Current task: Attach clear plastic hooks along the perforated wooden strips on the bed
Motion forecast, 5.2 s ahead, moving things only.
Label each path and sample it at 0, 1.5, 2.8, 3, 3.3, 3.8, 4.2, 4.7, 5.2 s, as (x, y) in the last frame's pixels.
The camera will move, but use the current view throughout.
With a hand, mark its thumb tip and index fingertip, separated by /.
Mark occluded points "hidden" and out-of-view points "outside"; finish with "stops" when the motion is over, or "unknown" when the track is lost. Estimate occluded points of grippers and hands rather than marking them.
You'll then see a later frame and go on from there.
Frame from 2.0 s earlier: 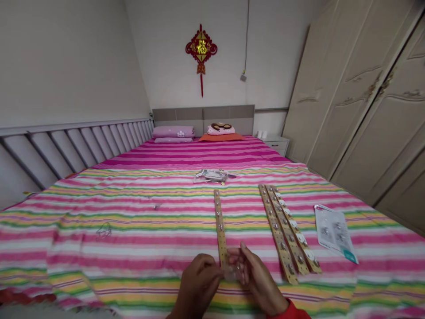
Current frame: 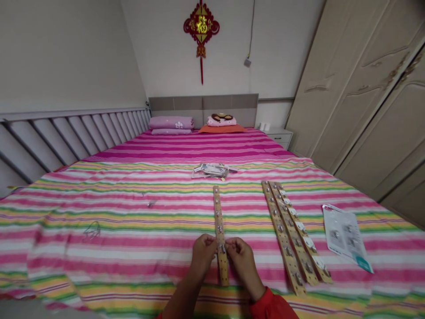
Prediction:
clear plastic hook: (150, 204) (147, 204) (211, 264) (223, 282) (226, 296) (226, 293) (229, 301) (224, 291) (224, 276)
left hand: (219, 241)/(216, 242) (151, 205)/(149, 209) (210, 272)/(205, 277) (216, 293)/(217, 296) (216, 299)/(220, 303) (221, 297)/(217, 301) (219, 294)/(216, 300) (222, 283)/(217, 289) (224, 267)/(218, 271)
right hand: (224, 242)/(226, 244) (230, 240)/(229, 245) (234, 259)/(232, 264) (232, 273)/(231, 266) (232, 288)/(231, 282) (234, 287)/(234, 290) (232, 286)/(232, 287) (231, 278)/(230, 279) (227, 266)/(228, 269)

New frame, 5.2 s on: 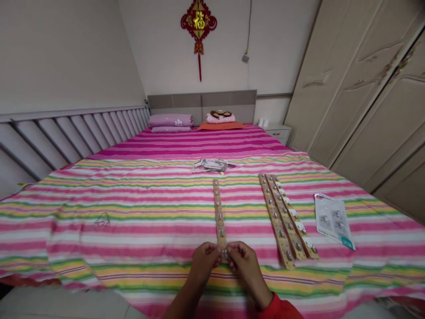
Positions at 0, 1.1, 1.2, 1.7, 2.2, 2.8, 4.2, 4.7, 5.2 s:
perforated wooden strip: (219, 220) (219, 220) (219, 220) (219, 219) (219, 219) (219, 219) (266, 211) stops
left hand: (224, 247)/(218, 251) (220, 246)/(216, 251) (220, 246)/(216, 251) (219, 254)/(220, 256) (226, 263)/(225, 254) (228, 259)/(228, 253) (291, 248)/(288, 244) (280, 266)/(272, 263) (220, 274)/(209, 231)
right hand: (226, 245)/(227, 249) (225, 245)/(228, 250) (225, 245)/(228, 251) (232, 251)/(231, 261) (238, 257)/(236, 267) (249, 263)/(244, 265) unknown

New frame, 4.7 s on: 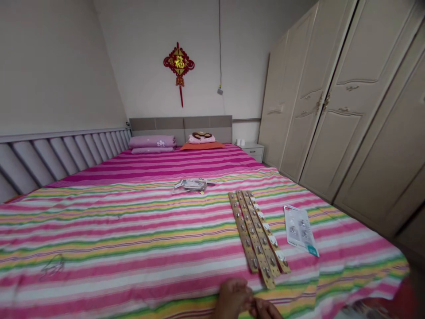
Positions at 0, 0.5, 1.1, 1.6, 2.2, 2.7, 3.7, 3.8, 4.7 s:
perforated wooden strip: (242, 230) (242, 230) (242, 230) (242, 230) (243, 230) (235, 239) (216, 232) (203, 228) (148, 214)
left hand: (256, 288)/(249, 286) (187, 308)/(180, 259) (173, 275)/(151, 244) (191, 283)/(180, 251) (221, 304)/(220, 293) (225, 281)/(225, 285) (206, 244)/(201, 257) (200, 242)/(195, 254) (139, 215)/(141, 215)

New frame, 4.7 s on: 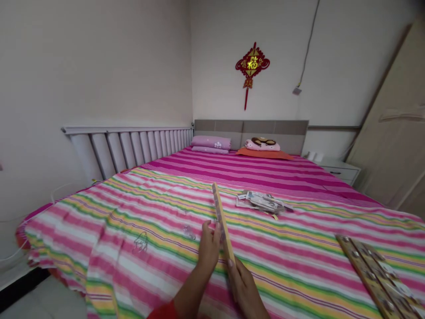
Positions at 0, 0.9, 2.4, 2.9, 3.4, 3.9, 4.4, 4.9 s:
perforated wooden strip: (223, 226) (228, 228) (243, 252) (226, 252) stops
perforated wooden strip: (367, 279) (367, 279) (367, 279) (367, 279) outside outside (364, 277) (233, 222)
left hand: (215, 223)/(212, 221) (203, 206)/(204, 204) (205, 199)/(205, 204) (196, 206)/(198, 204) (303, 265)/(295, 261) outside outside (209, 212)/(215, 225)
right hand: (227, 260)/(222, 255) (234, 265)/(229, 258) (254, 272)/(245, 285) (229, 296)/(232, 299) unknown

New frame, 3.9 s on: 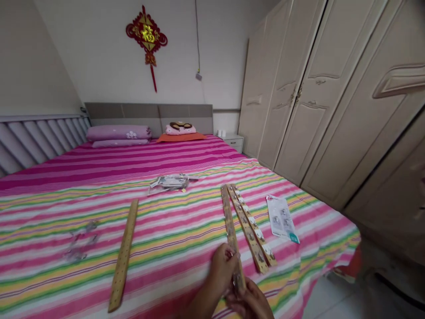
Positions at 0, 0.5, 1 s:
perforated wooden strip: (232, 235) (196, 213) (74, 229)
left hand: (240, 252)/(233, 255) (190, 245)/(193, 250) (84, 225)/(101, 233)
right hand: (239, 282)/(234, 280) (195, 255)/(193, 249) (112, 246)/(113, 257)

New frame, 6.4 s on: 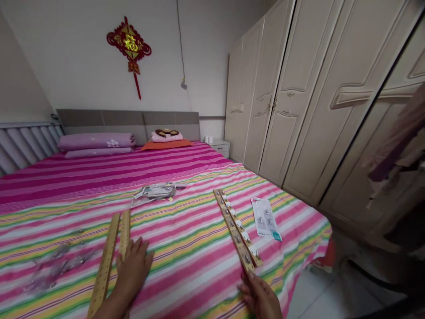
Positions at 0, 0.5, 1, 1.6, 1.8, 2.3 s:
perforated wooden strip: (124, 246) (120, 267) stops
perforated wooden strip: (234, 233) (229, 253) (209, 250) (91, 236) (74, 251) (66, 252)
left hand: (150, 251)/(150, 244) (216, 258)/(218, 262) (202, 294)/(201, 293) (87, 267)/(94, 271) (56, 262)/(63, 275) (54, 243)/(62, 245)
right hand: (249, 274)/(248, 275) (246, 283)/(229, 288) (214, 285)/(199, 291) (92, 284)/(89, 286) (79, 280)/(77, 290) (73, 290)/(76, 298)

